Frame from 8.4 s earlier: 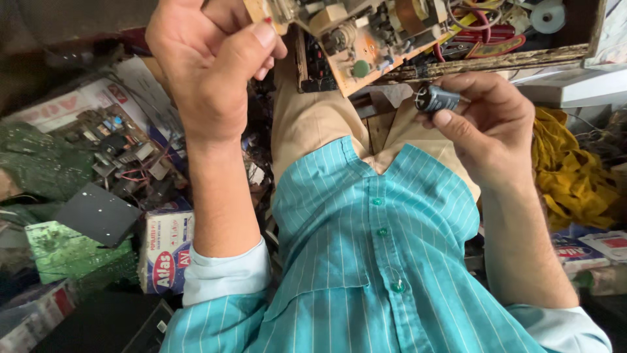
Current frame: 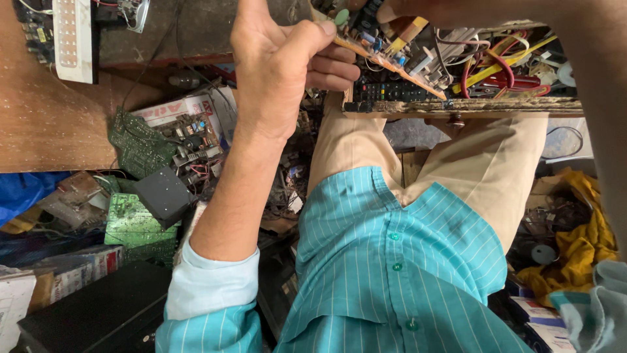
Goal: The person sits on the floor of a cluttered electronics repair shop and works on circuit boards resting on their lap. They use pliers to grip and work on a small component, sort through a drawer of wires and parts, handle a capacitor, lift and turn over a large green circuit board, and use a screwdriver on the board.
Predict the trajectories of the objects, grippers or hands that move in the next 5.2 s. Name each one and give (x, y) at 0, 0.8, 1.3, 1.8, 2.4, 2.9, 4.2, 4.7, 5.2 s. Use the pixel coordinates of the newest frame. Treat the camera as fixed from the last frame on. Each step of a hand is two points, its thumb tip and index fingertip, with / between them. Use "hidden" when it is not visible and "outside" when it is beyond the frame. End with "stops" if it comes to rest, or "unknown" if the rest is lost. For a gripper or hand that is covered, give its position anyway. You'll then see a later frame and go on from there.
large green and tan circuit board: (392, 39) (376, 46) (355, 43) (319, 36) (318, 29) (326, 77) hidden (491, 83) (525, 79)
black cylindrical capacitor: hidden hidden hidden (307, 45) (303, 39) (263, 66) hidden hidden (434, 120)
left hand: (320, 26)/outside (315, 36)/outside (316, 54)/outside (256, 65)/(231, 7) (239, 47)/(233, 0) (207, 92)/(224, 87) (359, 146)/(323, 87) (401, 146)/(390, 103) (422, 163)/(391, 98)

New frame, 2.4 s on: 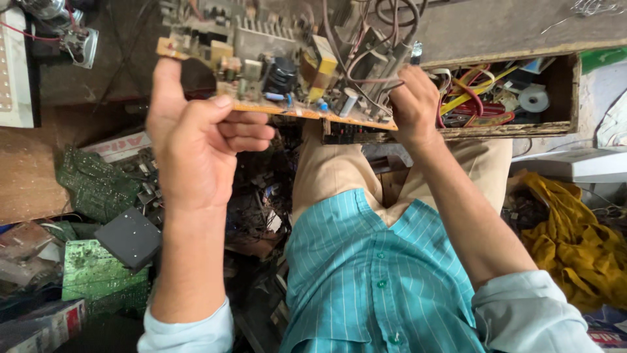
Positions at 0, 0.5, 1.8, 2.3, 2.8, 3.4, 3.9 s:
large green and tan circuit board: (294, 67) (308, 119) hidden (467, 123) (496, 118) (415, 116) (418, 89)
black cylindrical capacitor: (279, 76) (242, 112) hidden hidden (413, 152) hidden hidden
left hand: (217, 96)/(205, 45) (180, 137)/(199, 131) (346, 183)/(306, 129) (385, 178)/(370, 138) (408, 197)/(375, 138) (353, 157)/(360, 134) (359, 123)/(376, 111)
right hand: (384, 97)/(384, 84) (425, 129)/(426, 118) unknown

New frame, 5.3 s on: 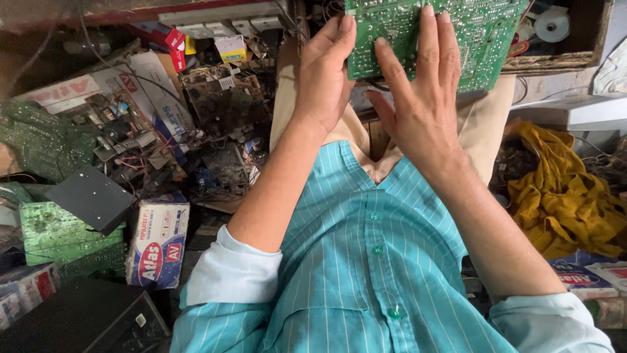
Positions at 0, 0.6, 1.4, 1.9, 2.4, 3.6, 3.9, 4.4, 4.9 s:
large green and tan circuit board: (431, 27) (432, 29) (430, 32) (424, 30) (398, 35) (433, 34) (423, 8) (430, 6) (429, 5)
wooden drawer of wires and parts: (509, 41) (509, 41) (509, 41) (509, 41) (519, 48) (458, 85) stops
left hand: outside (351, 2)/outside (349, 4)/outside (342, 10)/(364, 7) outside (345, 8)/(368, 11) outside outside outside
right hand: (375, 93)/(380, 46) (388, 77)/(383, 44) (389, 88)/(392, 38) (508, 91)/(548, 56) (436, 94)/(440, 64) (448, 118)/(510, 65) (448, 91)/(511, 37) (438, 90)/(518, 23) (437, 91)/(514, 35)

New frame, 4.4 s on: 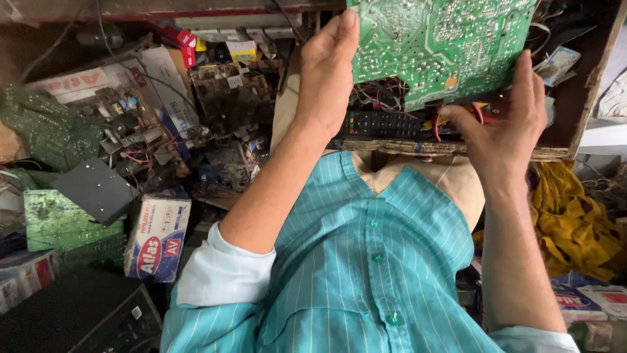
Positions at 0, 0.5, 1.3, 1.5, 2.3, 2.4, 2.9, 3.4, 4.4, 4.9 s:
left hand: (354, 0)/(381, 13) (346, 5)/(371, 1) outside (347, 1)/outside outside/(383, 1) outside/(382, 2) outside (345, 1)/(376, 2) stops
right hand: (441, 109)/(523, 54) (441, 111)/(518, 64) (434, 102)/(517, 44) (426, 98)/(523, 38) (418, 97)/(519, 37) (418, 94)/(518, 38) (419, 99)/(517, 42) (418, 103)/(516, 47) (415, 99)/(515, 45) (419, 98)/(510, 42)

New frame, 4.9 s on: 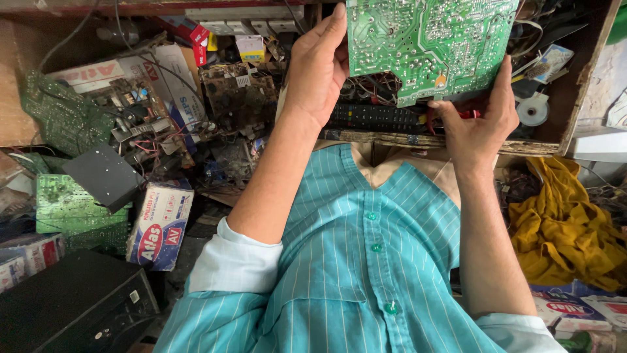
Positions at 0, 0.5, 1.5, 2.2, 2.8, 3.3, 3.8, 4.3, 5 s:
large green and tan circuit board: (431, 29) (429, 33) (432, 32) (434, 30) (433, 27) (431, 30) (439, 29) (448, 25) (443, 29)
left hand: outside outside outside outside (345, 3)/outside (342, 34)/outside (353, 28)/outside (360, 30)/outside (353, 32)/outside
right hand: (422, 92)/(514, 36) (422, 94)/(512, 37) (425, 92)/(512, 33) (427, 90)/(516, 36) (420, 89)/(517, 40) (422, 99)/(518, 44) (425, 96)/(519, 43) (428, 96)/(529, 39) (430, 99)/(530, 43)

